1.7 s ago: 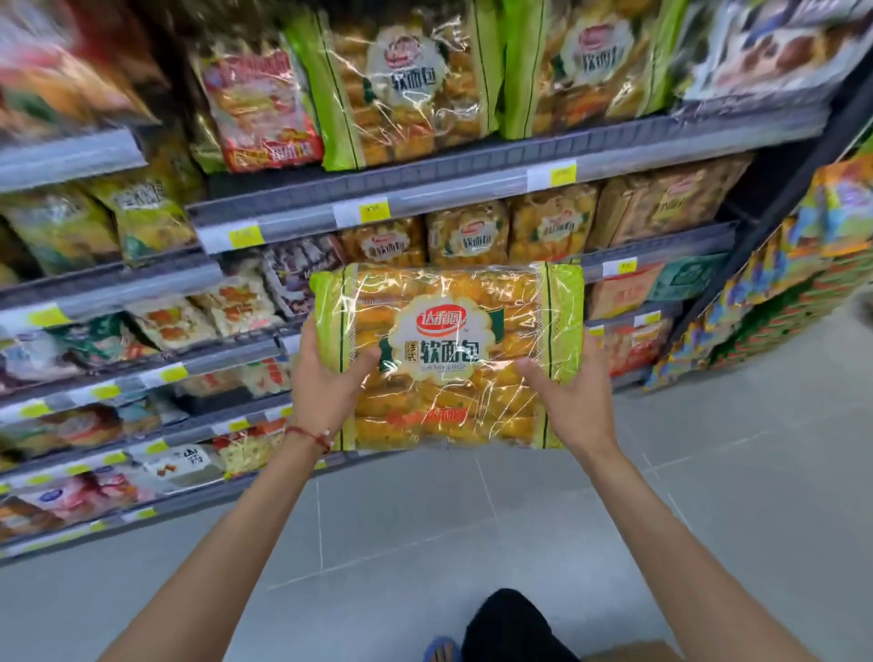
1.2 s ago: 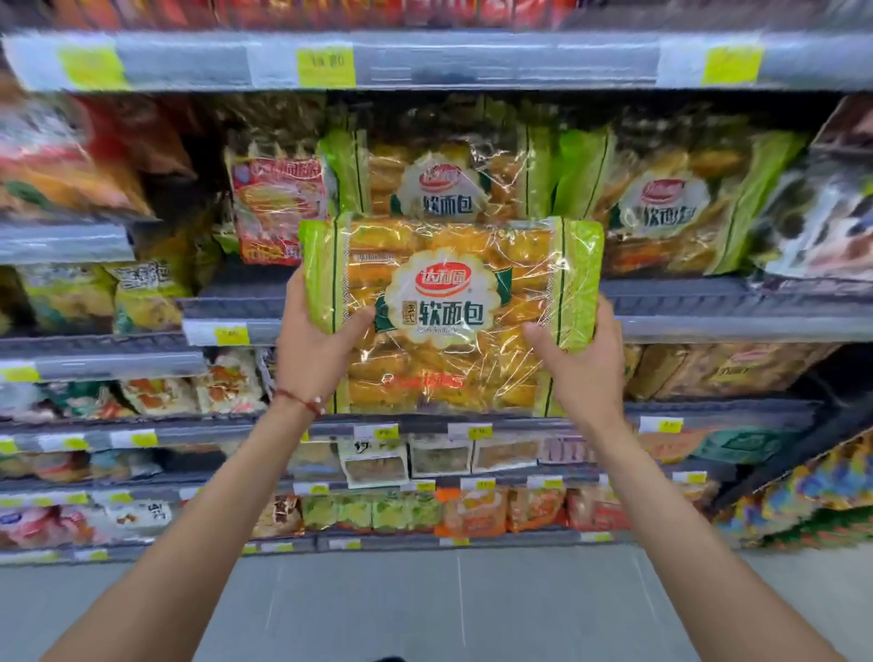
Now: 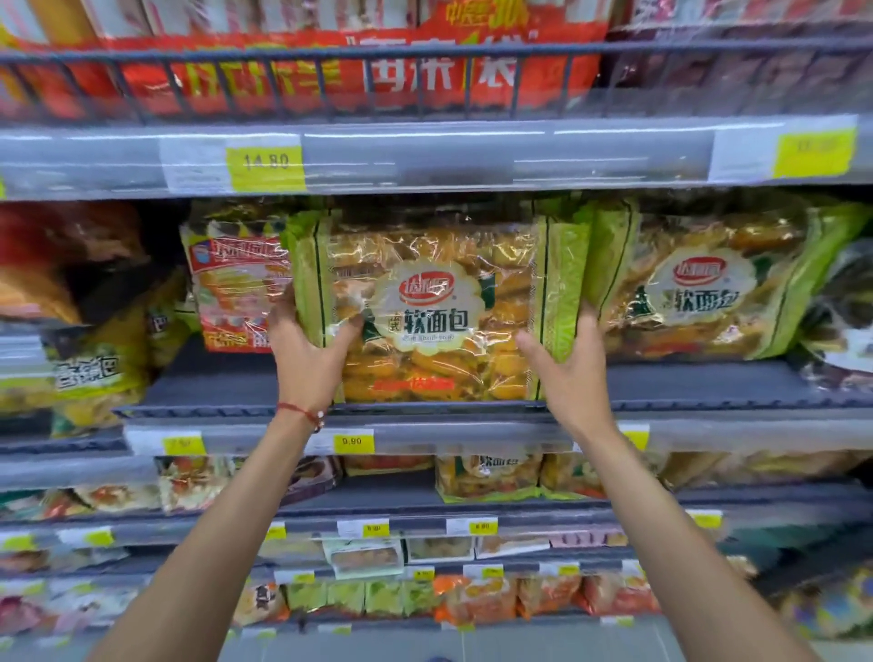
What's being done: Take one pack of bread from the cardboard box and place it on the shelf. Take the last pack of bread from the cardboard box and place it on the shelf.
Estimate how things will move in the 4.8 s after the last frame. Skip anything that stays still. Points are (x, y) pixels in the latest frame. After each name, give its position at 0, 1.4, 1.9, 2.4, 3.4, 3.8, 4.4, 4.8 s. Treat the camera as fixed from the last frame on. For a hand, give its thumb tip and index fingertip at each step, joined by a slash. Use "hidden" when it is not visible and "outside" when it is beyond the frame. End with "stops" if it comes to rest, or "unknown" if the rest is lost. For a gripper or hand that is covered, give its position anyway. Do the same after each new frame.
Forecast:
left hand: (366, 309)/(317, 288) outside unknown
right hand: (520, 330)/(579, 294) outside unknown

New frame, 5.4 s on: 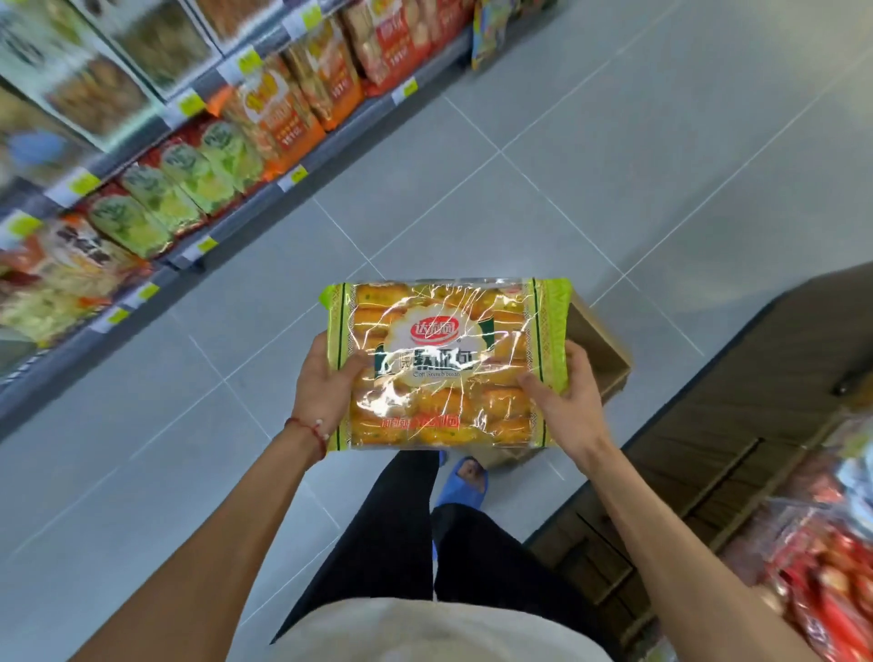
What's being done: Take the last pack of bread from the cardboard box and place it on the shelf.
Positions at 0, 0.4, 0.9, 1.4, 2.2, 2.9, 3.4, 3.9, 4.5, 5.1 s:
large green-edged bread pack: (445, 363) (363, 332) (148, 34) outside outside outside outside outside outside outside
left hand: (364, 348)/(351, 332) (251, 330)/(235, 300) (2, 42)/outside outside unknown
right hand: (522, 373)/(549, 341) (460, 329)/(495, 269) (267, 20)/outside outside outside outside outside unknown

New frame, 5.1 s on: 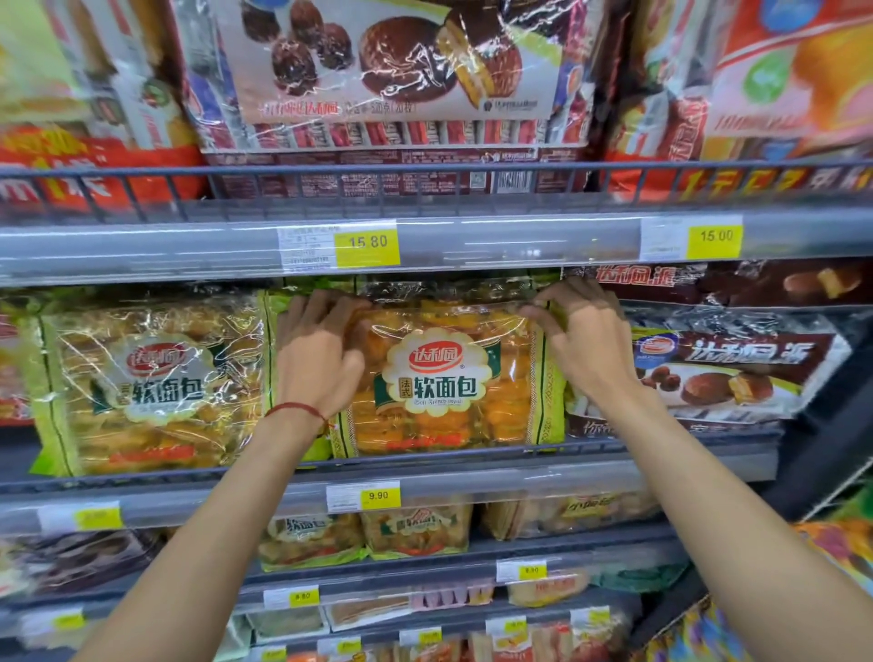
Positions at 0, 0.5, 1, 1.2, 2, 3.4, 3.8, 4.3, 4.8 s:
large green-edged bread pack: (164, 382) (164, 382) (164, 382) (164, 382) (164, 382) (164, 382) (164, 382) (179, 378) (200, 379)
left hand: (357, 326)/(361, 307) (402, 397)/(368, 349) (404, 397)/(363, 343) (424, 412)/(402, 353) (389, 425)/(337, 383) (427, 397)/(414, 362) (342, 419)/(344, 379) (101, 381)/(107, 360) (126, 357)/(111, 312)
right hand: (524, 306)/(537, 308) (510, 388)/(541, 337) (519, 385)/(547, 336) (477, 405)/(506, 349) (510, 416)/(566, 370) (492, 408)/(505, 358) (422, 430)/(426, 390) (208, 388)/(206, 349) (210, 372)/(236, 310)

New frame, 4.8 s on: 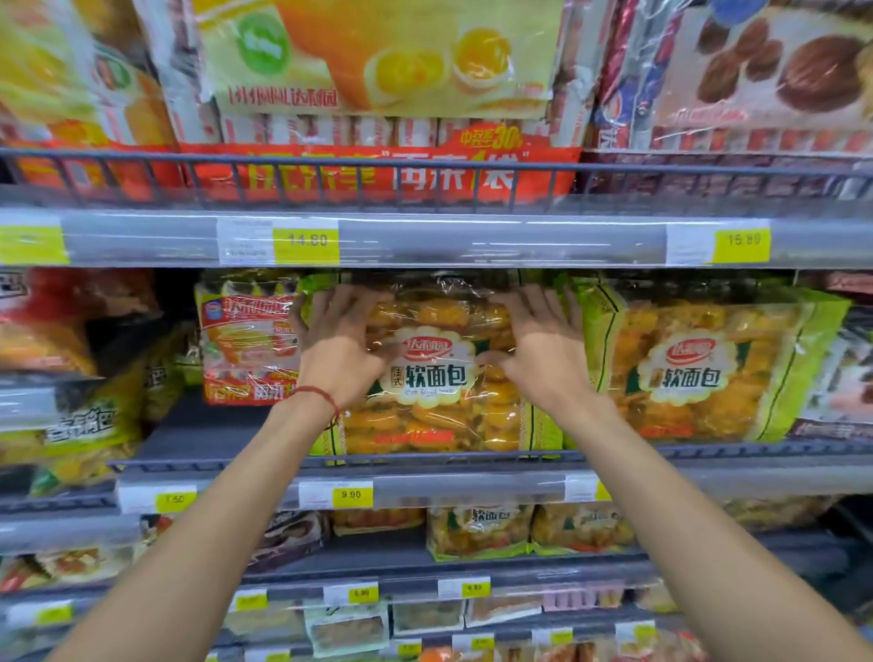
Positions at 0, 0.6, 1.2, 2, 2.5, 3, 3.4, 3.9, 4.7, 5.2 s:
left hand: (400, 344)/(388, 300) (375, 361)/(314, 309) (367, 371)/(304, 332) (407, 405)/(323, 348) (495, 398)/(420, 359) (520, 410)/(426, 358) (519, 397)/(424, 348) (519, 408)/(429, 356) (543, 602)/(540, 574) (569, 528)/(556, 535)
right hand: (475, 361)/(498, 303) (487, 378)/(533, 333) (498, 385)/(562, 335) (487, 421)/(560, 365) (629, 415)/(672, 380) (606, 403)/(693, 359) (589, 389)/(687, 350) (604, 402)/(693, 360) (640, 612)/(625, 585) (649, 528)/(664, 506)

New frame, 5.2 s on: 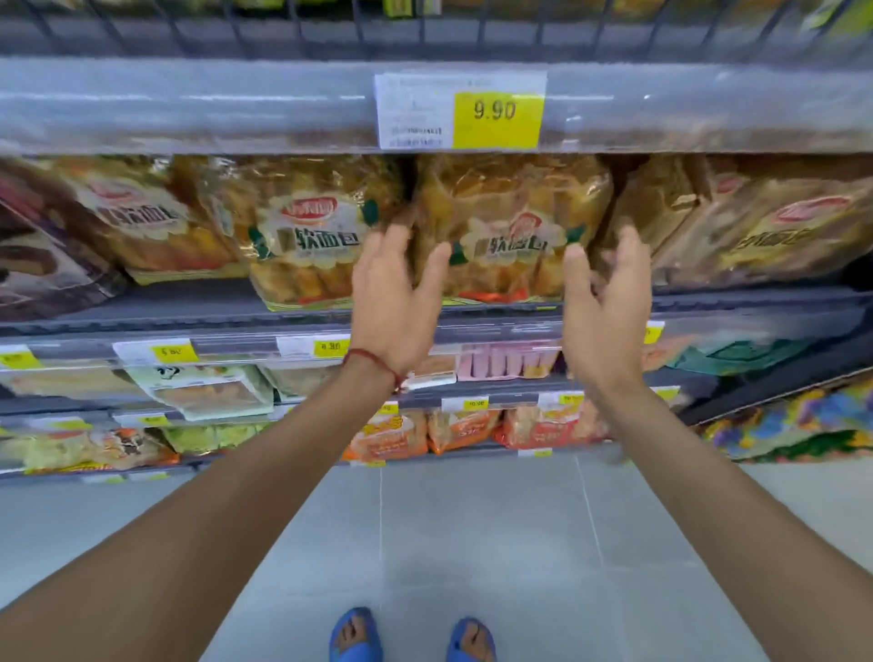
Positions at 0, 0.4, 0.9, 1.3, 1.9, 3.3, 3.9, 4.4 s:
left hand: (440, 245)/(420, 259) (433, 195)/(418, 211) (423, 186)/(424, 201) (449, 264)/(411, 234) (382, 302)/(375, 265) (186, 188)/(201, 181) (285, 274)/(236, 236) (324, 316)/(235, 262)
right hand: (580, 247)/(620, 220) (582, 206)/(572, 215) (596, 198)/(586, 244) (539, 270)/(559, 261) (518, 343)/(541, 306) (394, 218)/(397, 194) (367, 271)/(402, 197) (436, 312)/(463, 266)

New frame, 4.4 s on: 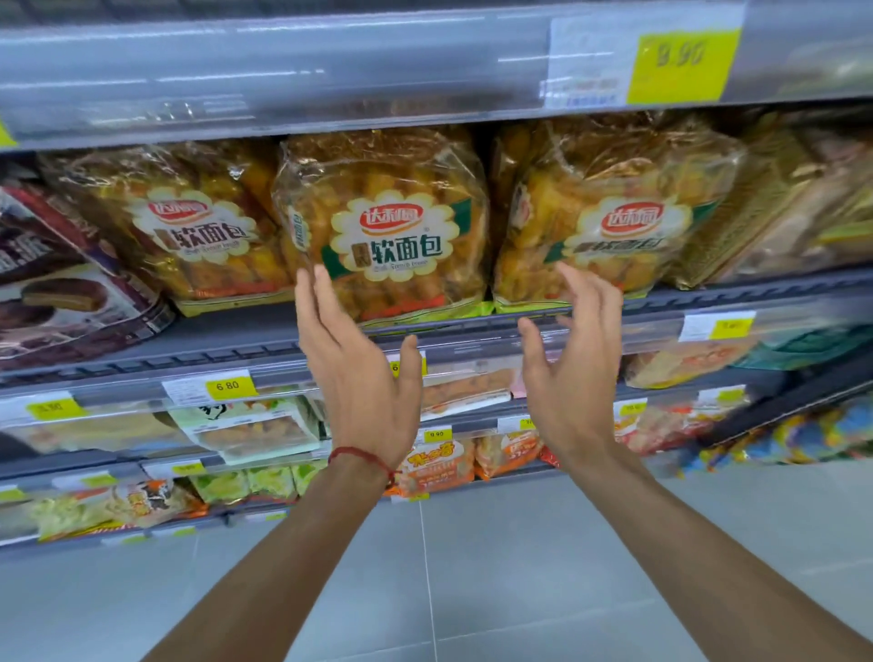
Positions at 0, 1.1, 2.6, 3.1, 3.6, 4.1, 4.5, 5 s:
small bread bag with green label: (617, 218) (622, 202) (452, 228) stops
small bread bag with brown label: (188, 228) (188, 228) (196, 226) (208, 230) (198, 229) (223, 223) (203, 226) (224, 208)
left hand: (410, 330)/(316, 275) (461, 263)/(383, 210) (65, 181)/(59, 182) (62, 176)/(83, 215) (78, 226)/(77, 220) (170, 295)/(161, 248) (164, 286)/(119, 185) (199, 271)/(157, 202)
right hand: (535, 316)/(564, 261) (524, 250)/(627, 202) (211, 180)/(254, 161) (234, 151)/(259, 175) (249, 207)/(257, 195) (275, 287)/(272, 250) (245, 279)/(227, 198) (256, 272)/(263, 196)

